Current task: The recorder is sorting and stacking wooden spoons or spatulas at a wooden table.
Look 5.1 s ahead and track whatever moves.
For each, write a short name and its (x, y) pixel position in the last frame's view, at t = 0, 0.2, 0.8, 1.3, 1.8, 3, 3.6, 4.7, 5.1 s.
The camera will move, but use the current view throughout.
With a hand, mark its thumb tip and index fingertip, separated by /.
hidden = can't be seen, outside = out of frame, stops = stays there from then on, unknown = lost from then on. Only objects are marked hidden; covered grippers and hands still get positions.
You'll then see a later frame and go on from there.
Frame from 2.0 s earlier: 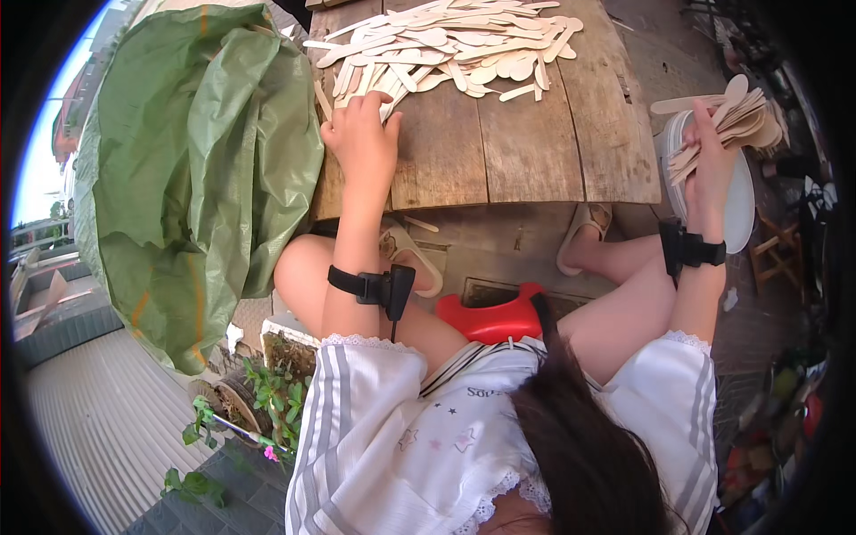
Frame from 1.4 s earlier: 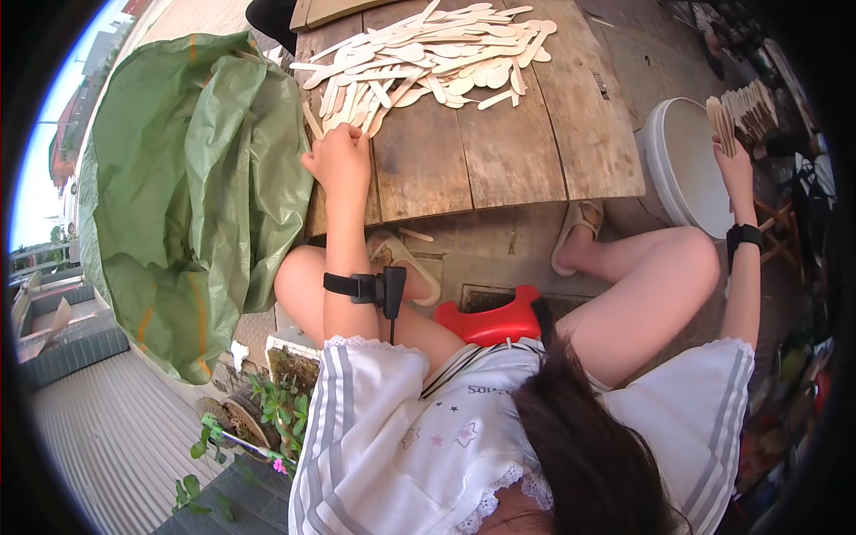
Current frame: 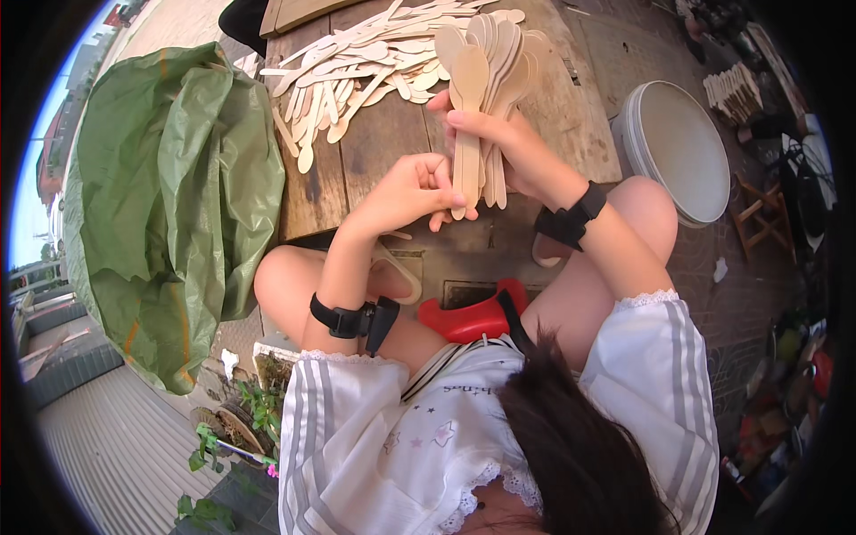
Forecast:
bundle of wooden spoons: (490, 110) (496, 101) (485, 102) (497, 102) (497, 100) (508, 217) (518, 76) (428, 157) (458, 114)
wooden spoon: (467, 131) (437, 133) (453, 107) (440, 116) (460, 105) hidden hidden hidden hidden
left hand: (463, 190)/(446, 187) (424, 174)/(397, 174) (442, 157)/(434, 159) (343, 126)/(362, 140) (464, 159)/(456, 149) (482, 196)/(467, 104) (342, 141)/(326, 140) (303, 144)/(291, 143) (305, 166)/(295, 169)
right hand: (456, 115)/(438, 106) (464, 108)/(434, 98) (444, 117)/(421, 96) (454, 129)/(423, 89) (453, 114)/(445, 102) (421, 215)/(422, 186) (474, 73)/(476, 87) (399, 175)/(412, 182) (425, 127)/(422, 131)

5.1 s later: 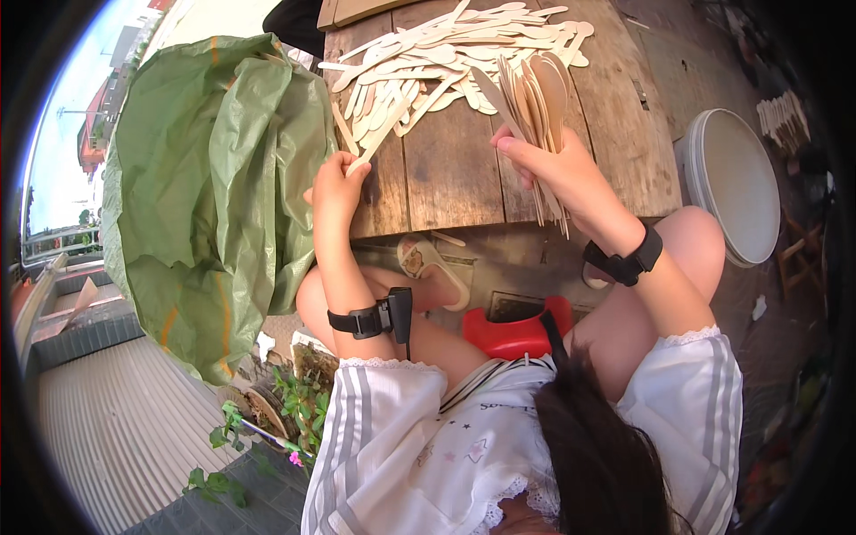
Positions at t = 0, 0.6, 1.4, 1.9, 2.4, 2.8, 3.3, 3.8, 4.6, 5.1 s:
bundle of wooden spoons: (535, 134) (499, 166) (549, 121) (501, 165) (556, 128) (555, 119) (545, 116) (579, 121) (573, 99) (503, 138)
wooden spoon: (379, 135) (374, 121) (367, 98) (481, 180) hidden hidden hidden hidden hidden hidden
wooden spoon: hidden hidden hidden hidden hidden hidden (513, 124) (560, 115) hidden hidden
wooden spoon: hidden hidden hidden hidden hidden hidden hidden hidden (375, 106) (480, 165)
left hand: (366, 165)/(355, 167) (390, 115)/(386, 116) (334, 114)/(331, 116) (440, 138)/(432, 122) (434, 101)/(424, 69) (437, 91)/(445, 86) (495, 126)/(514, 119) (514, 136)/(546, 105) (365, 119)/(352, 122) (437, 128)/(435, 121)
right hand: (501, 145)/(496, 147) (474, 202)/(477, 193) (510, 128)/(511, 127) (475, 205)/(468, 188) (527, 110)/(536, 133) (528, 106)/(531, 120) (527, 100)/(505, 109) (567, 88)/(546, 90) (547, 88)/(547, 95) (478, 157)/(474, 140)

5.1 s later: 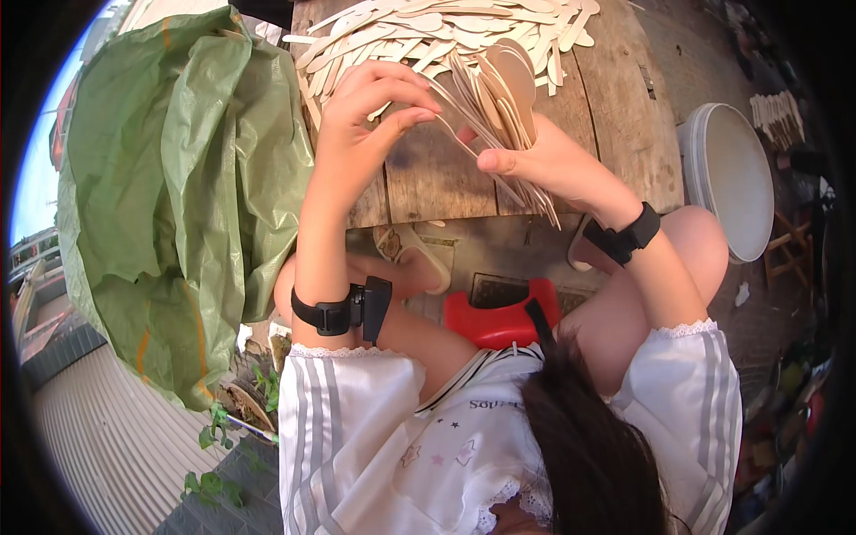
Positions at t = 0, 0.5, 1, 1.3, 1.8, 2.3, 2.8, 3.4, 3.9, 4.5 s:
bundle of wooden spoons: (503, 127) (517, 128) (571, 75) (506, 128) (606, 94) (643, 85) (552, 96) (518, 112) (505, 131) (528, 97)
wooden spoon: hidden hidden (424, 95) (471, 137) hidden hidden hidden hidden hidden hidden
wooden spoon: hidden hidden hidden (526, 197) (523, 186) (539, 116) (503, 93) hidden hidden hidden
left hand: (424, 113)/(422, 104) (357, 98)/(345, 89) (363, 96)/(362, 88) (417, 107)/(424, 99) (494, 155)/(501, 137) (481, 142)/(476, 133) (520, 149)/(532, 134) (558, 188)/(530, 49) (555, 168)/(528, 92) (514, 126)/(491, 39)
right hand: (475, 151)/(466, 126) (479, 146)/(482, 145) (514, 99)/(514, 76) (480, 146)/(466, 130) (583, 51)/(571, 50) (618, 42)/(607, 35) (496, 127)/(498, 88) (486, 140)/(478, 109) (487, 149)/(474, 124) (503, 120)/(502, 113)

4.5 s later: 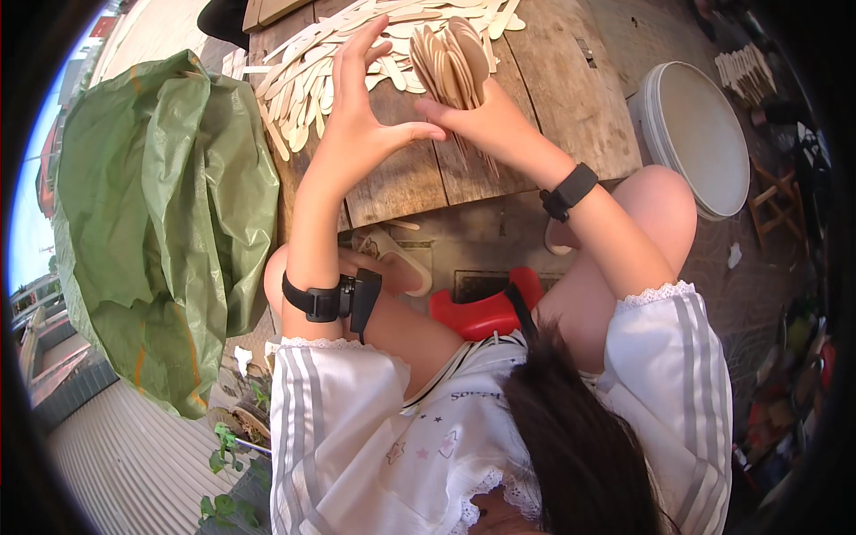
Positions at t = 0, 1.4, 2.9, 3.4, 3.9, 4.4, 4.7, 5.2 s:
bundle of wooden spoons: (456, 87) (551, 75) (526, 105) (497, 132) (493, 134) (570, 93) (575, 83) (510, 123)
wooden spoon: hidden hidden (473, 94) (468, 156) (458, 123) hidden hidden hidden
wooden spoon: hidden hidden hidden hidden hidden hidden (427, 66) (467, 149)
left hand: (446, 116)/(409, 40) (504, 109)/(498, 125) (437, 86)/(455, 83) (448, 95)/(448, 108) (430, 71)/(426, 44) (411, 74)/(406, 67) (362, 57)/(366, 54) (415, 94)/(435, 86)
right hand: (433, 113)/(435, 107) (515, 69)/(500, 50) (499, 129)/(485, 98) (469, 173)/(445, 144) (466, 157)/(448, 143) (551, 65)/(533, 58) (547, 55)/(542, 31) (478, 139)/(459, 120)

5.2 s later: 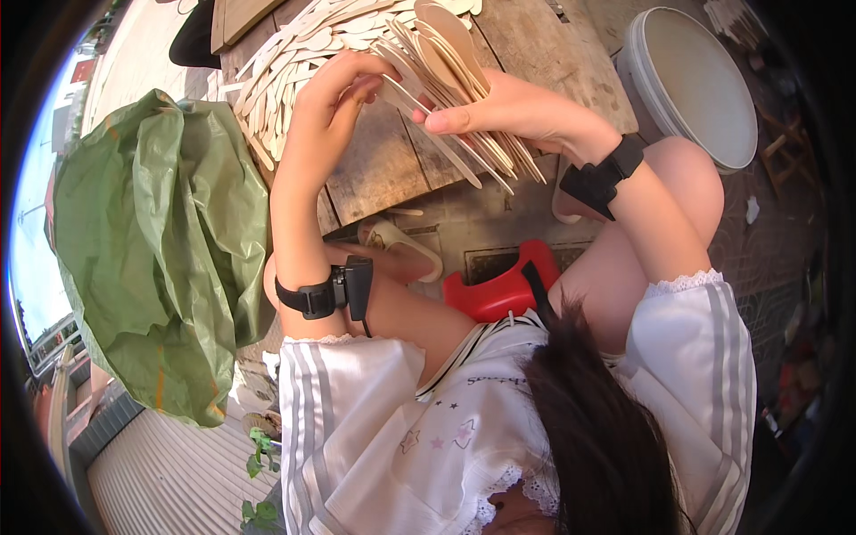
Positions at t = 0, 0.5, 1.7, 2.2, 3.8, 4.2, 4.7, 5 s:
bundle of wooden spoons: (465, 96) (463, 85) (505, 58) (504, 53) (538, 47) (521, 43) (498, 51) (503, 50)
wooden spoon: (431, 131) (414, 111) (487, 55) hidden hidden hidden hidden hidden
wooden spoon: hidden hidden hidden hidden (407, 44) (409, 18) (464, 59) (478, 57)
left hand: (366, 86)/(384, 74) (374, 72)/(347, 38) (366, 62)/(364, 56) (357, 59)/(364, 58) (392, 54)/(382, 52) (406, 33)/(401, 52) (471, 83)/(486, 125) (405, 96)/(418, 105)
right hand: (427, 121)/(416, 103) (426, 109)/(425, 103) (471, 41)/(459, 42) (468, 39)/(458, 35) (521, 15)/(511, 9) (497, 21)/(484, 16) (462, 57)/(445, 41) (464, 47)/(450, 32)

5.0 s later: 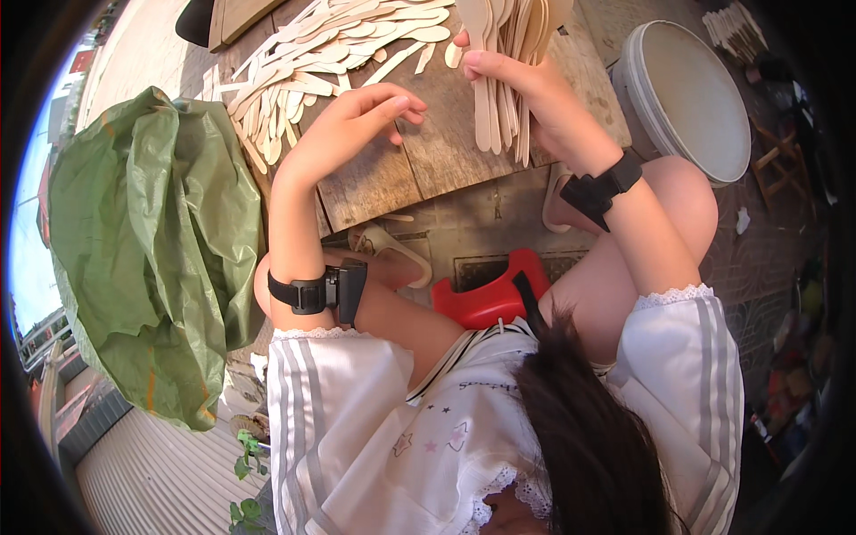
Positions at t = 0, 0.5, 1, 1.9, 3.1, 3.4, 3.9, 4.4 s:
bundle of wooden spoons: (506, 64) (520, 58) (460, 78) (472, 65) (413, 84) (425, 84) (423, 65) (412, 71)
wooden spoon: (351, 101) (354, 96) (368, 91) hidden hidden hidden hidden hidden
wooden spoon: hidden hidden hidden hidden hidden hidden (296, 103) (362, 75)
left hand: (405, 104)/(418, 113) (357, 100)/(367, 86) (347, 80)/(345, 67) (361, 114)/(340, 113) (302, 75)/(300, 89) (326, 97)/(310, 112) (303, 128)/(293, 139) (356, 132)/(342, 93)
right hand: (468, 60)/(454, 43) (490, 38)/(470, 28) (421, 103)/(409, 77) (432, 55)/(423, 42) (386, 107)/(382, 84) (393, 107)/(392, 80) (391, 83)/(393, 62) (373, 84)/(376, 65)

